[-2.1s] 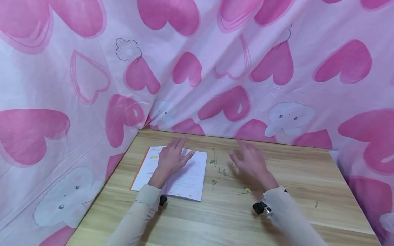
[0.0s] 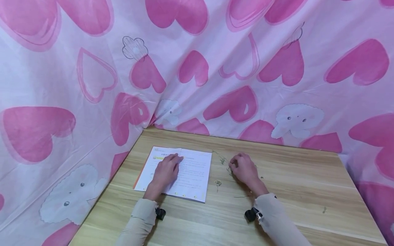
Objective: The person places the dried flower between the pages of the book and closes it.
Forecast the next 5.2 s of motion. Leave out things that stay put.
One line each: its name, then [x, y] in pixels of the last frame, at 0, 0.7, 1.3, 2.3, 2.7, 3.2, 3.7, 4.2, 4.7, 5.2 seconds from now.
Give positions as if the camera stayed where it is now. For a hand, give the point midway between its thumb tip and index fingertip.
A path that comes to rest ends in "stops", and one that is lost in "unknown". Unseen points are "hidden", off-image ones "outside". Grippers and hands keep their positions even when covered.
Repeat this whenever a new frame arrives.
long green dried sprig: [222, 159] [224, 161] [225, 162] [226, 163] [226, 164] [226, 163] [226, 164] [224, 161] [226, 160] [211, 157]
left hand: [181, 162] [181, 162] [181, 161] [181, 162] [181, 162] [181, 162] [181, 162] [181, 162] [182, 164] [184, 172]
right hand: [231, 166] [237, 167] [237, 164] [237, 166] [240, 168] [239, 167] [239, 167] [234, 165] [235, 161] [220, 159]

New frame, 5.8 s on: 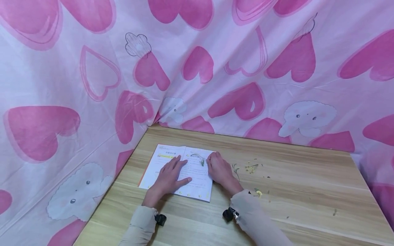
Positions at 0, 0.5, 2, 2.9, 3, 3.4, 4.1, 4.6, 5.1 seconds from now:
long green dried sprig: [199, 158] [199, 160] [200, 160] [194, 156] [190, 156] [187, 153] hidden hidden hidden
left hand: [189, 171] [189, 171] [212, 186] [200, 173] [198, 171] [186, 166] [159, 161] [153, 167] [156, 172]

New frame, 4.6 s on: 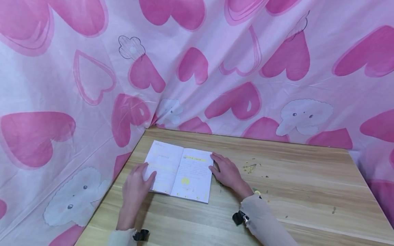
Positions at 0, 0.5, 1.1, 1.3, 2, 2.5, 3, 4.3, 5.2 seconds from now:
small green dried sprig: hidden hidden hidden hidden [234, 170] [233, 170] [232, 167] [229, 170] [223, 164]
left hand: [150, 170] [153, 174] [167, 172] [168, 171] [175, 166] stops
right hand: [210, 162] [210, 162] [219, 157] [224, 156] [245, 166] [235, 173] [235, 172] [235, 174] [229, 164]

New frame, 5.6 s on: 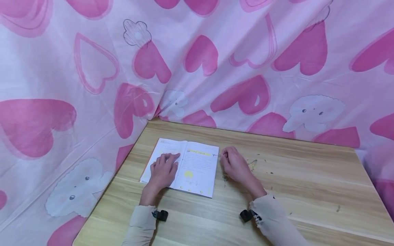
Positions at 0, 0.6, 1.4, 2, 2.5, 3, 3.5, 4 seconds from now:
small green dried sprig: [217, 156] [201, 153] [200, 157] [201, 158] [201, 158] [201, 158] [201, 158] [195, 152]
left hand: [178, 160] [178, 160] [178, 160] [179, 160] [186, 167] [214, 185] [212, 177] [199, 166]
right hand: [223, 156] [209, 152] [206, 157] [216, 153] stops

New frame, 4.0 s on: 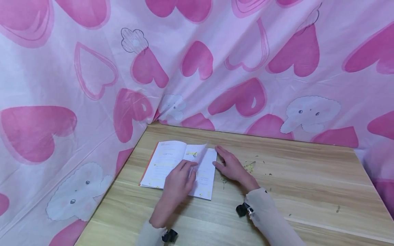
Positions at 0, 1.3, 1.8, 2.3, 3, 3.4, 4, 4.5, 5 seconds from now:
yellow dried flower cluster: [249, 167] [249, 167] [249, 167] [249, 167] [249, 166] [249, 166] [248, 162] [248, 161] [244, 159]
left hand: [196, 168] [157, 164] [157, 168] [176, 164] [180, 162] stops

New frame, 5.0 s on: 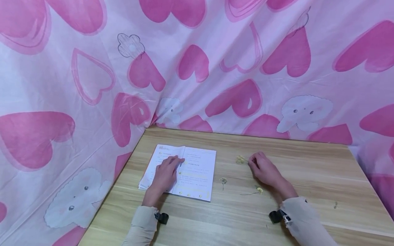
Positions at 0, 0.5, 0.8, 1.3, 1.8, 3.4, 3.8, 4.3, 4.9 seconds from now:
yellow dried flower cluster: [242, 159] [222, 159] [211, 158] [202, 159] [197, 160] [198, 160] [198, 160] hidden hidden
left hand: [181, 164] [181, 165] [181, 165] [181, 165] [181, 164] [189, 173] [210, 182] [195, 174] [166, 165]
right hand: [251, 164] [231, 162] [221, 162] [211, 161] [207, 161] [213, 158] stops

